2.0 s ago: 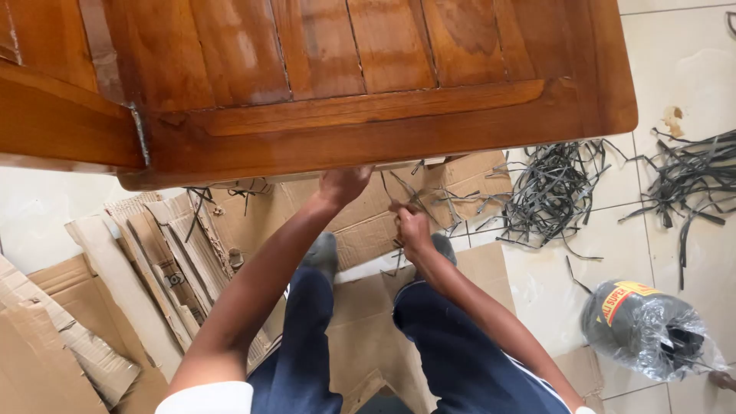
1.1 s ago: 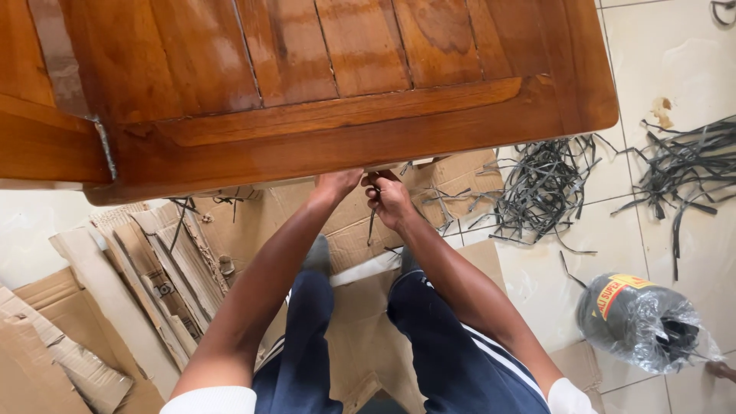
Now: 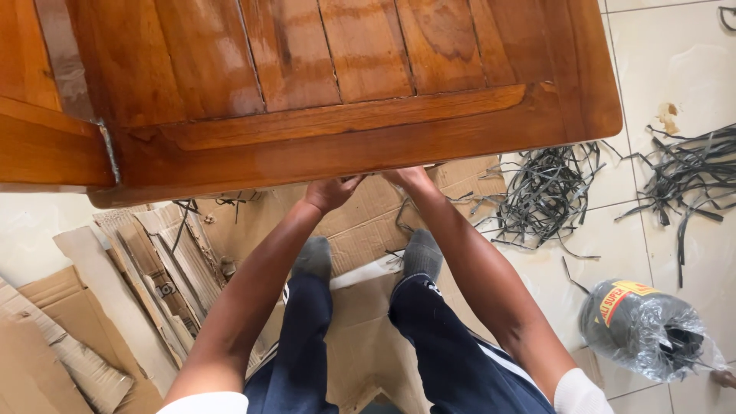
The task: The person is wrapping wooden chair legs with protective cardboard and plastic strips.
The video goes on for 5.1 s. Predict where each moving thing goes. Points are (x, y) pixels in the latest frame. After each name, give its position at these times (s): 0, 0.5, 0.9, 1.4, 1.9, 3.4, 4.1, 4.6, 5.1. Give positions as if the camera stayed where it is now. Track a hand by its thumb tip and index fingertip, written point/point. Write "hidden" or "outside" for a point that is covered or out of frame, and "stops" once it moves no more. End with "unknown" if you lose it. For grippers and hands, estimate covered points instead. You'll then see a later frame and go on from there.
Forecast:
right hand: (368, 145)/(369, 130) (381, 162)/(380, 167) (381, 186)/(382, 166) (367, 178)/(361, 171) (372, 195)/(371, 196) (381, 177)/(381, 169) (387, 168)/(387, 173) (373, 176)/(377, 172) (382, 172)/(378, 178)

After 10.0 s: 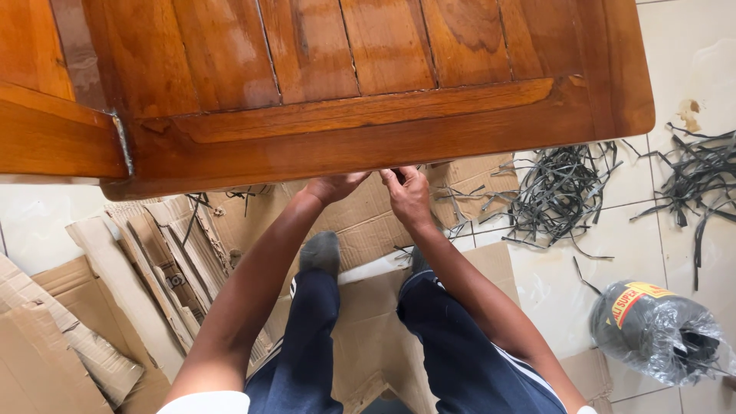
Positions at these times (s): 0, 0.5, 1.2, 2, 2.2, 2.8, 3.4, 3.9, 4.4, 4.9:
black plastic tying strip: hidden hidden hidden (449, 187) (460, 189) (429, 189) (408, 200) (384, 202) (396, 241) (372, 211)
left hand: (375, 167)/(372, 157) (371, 167)/(370, 164) (378, 168)/(375, 158) (387, 170)/(376, 153) (390, 173)/(375, 152) (411, 217)/(414, 195) (393, 209)/(394, 210) (385, 220)/(386, 219) (388, 252)/(385, 253) (377, 223)/(376, 222)
right hand: (383, 167)/(383, 168) (386, 175)/(387, 175) (387, 187)/(388, 191) (441, 196)/(444, 190) (453, 199)/(455, 192) (443, 197)/(441, 194) (435, 210)/(439, 208) (407, 201)/(394, 204) (412, 197)/(405, 203) (465, 211)/(474, 212)

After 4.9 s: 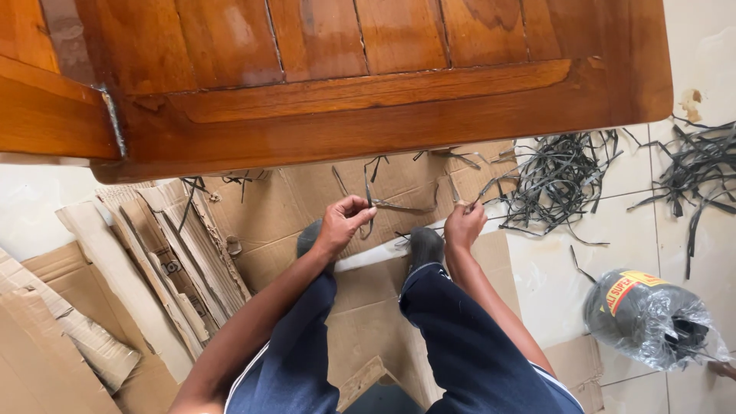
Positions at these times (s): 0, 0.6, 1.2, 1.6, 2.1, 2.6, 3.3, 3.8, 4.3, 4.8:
black plastic tying strip: (368, 198) (351, 181) (352, 190) (366, 186) (361, 191) (361, 162) hidden hidden (367, 155) (364, 156)
left hand: (373, 211)/(372, 209) (359, 190)/(353, 191) (345, 174)/(343, 172) (335, 150)/(328, 144) (347, 127)/(342, 113) (340, 133)/(336, 120) (347, 142)/(337, 130) (337, 141)/(332, 138) (331, 140)/(330, 137) (333, 137)/(332, 129)
right hand: (461, 201)/(470, 203) (369, 194)/(362, 188) (359, 195)/(357, 196) (360, 179)/(361, 184) (354, 156)/(351, 155) (365, 168)/(361, 173) (360, 119)/(364, 100) (369, 152)/(363, 164) (348, 155)/(344, 151) (354, 159)/(349, 163)

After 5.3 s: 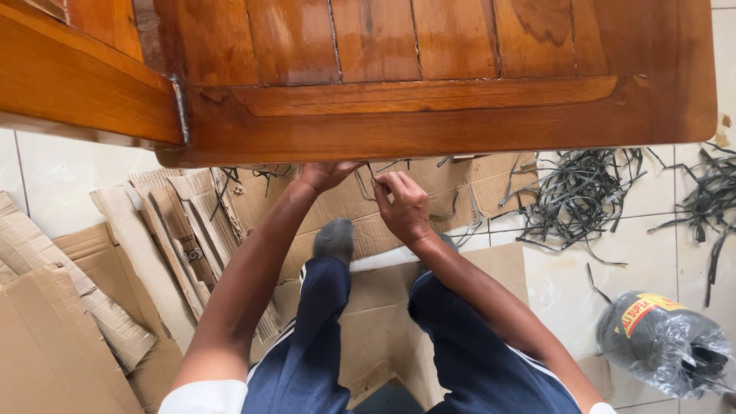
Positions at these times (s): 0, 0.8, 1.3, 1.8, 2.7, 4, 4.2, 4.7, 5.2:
left hand: (370, 159)/(352, 145) (367, 159)/(355, 145) (347, 152)/(345, 144) (353, 142)/(352, 130) (362, 162)/(361, 146) (358, 159)/(361, 138) (349, 163)/(364, 147) (351, 154)/(349, 141) (360, 162)/(355, 141)
right hand: (376, 184)/(379, 180) (373, 166)/(379, 164) (373, 190)/(374, 188) (376, 186)/(378, 186) (369, 176)/(367, 172) (376, 159)/(383, 160) (374, 163)/(381, 162) (375, 161)/(378, 160) (375, 159)/(373, 165)

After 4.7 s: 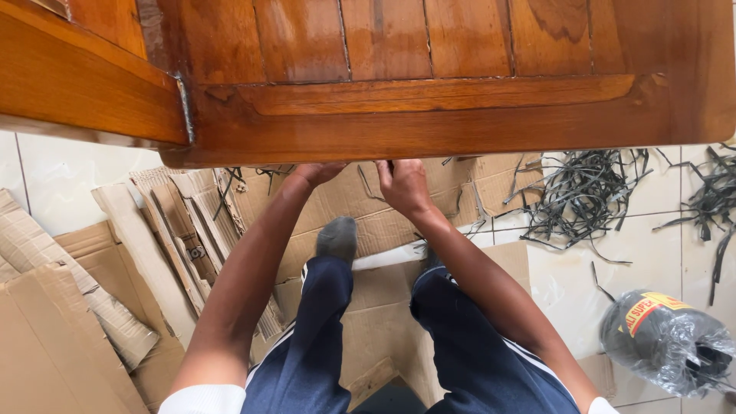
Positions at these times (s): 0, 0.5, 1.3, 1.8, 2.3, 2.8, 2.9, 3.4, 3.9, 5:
left hand: (354, 149)/(353, 136) (364, 158)/(358, 136) (344, 147)/(347, 139) (352, 148)/(350, 140) (364, 155)/(365, 140) stops

